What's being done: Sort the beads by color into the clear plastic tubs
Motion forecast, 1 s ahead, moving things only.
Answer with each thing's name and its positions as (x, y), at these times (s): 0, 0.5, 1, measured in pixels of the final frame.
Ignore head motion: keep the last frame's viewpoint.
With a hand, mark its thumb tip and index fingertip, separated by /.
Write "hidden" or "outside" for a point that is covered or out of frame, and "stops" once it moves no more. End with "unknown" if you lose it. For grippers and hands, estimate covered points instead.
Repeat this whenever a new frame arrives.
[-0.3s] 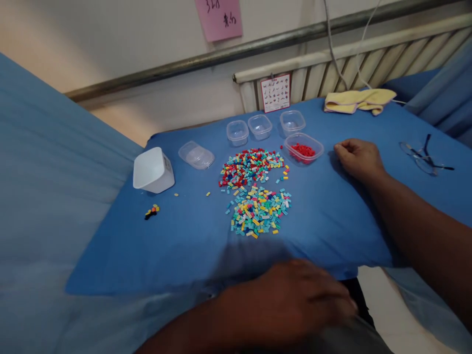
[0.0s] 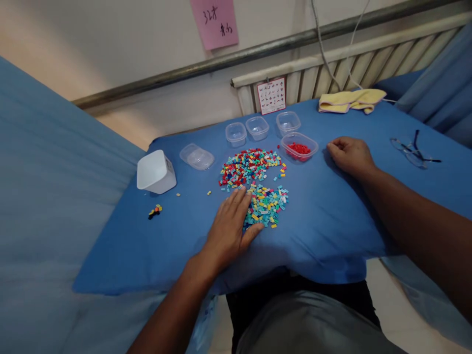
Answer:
left hand: (264, 226)/(254, 195) (284, 200)/(278, 181) (302, 178)/(292, 170)

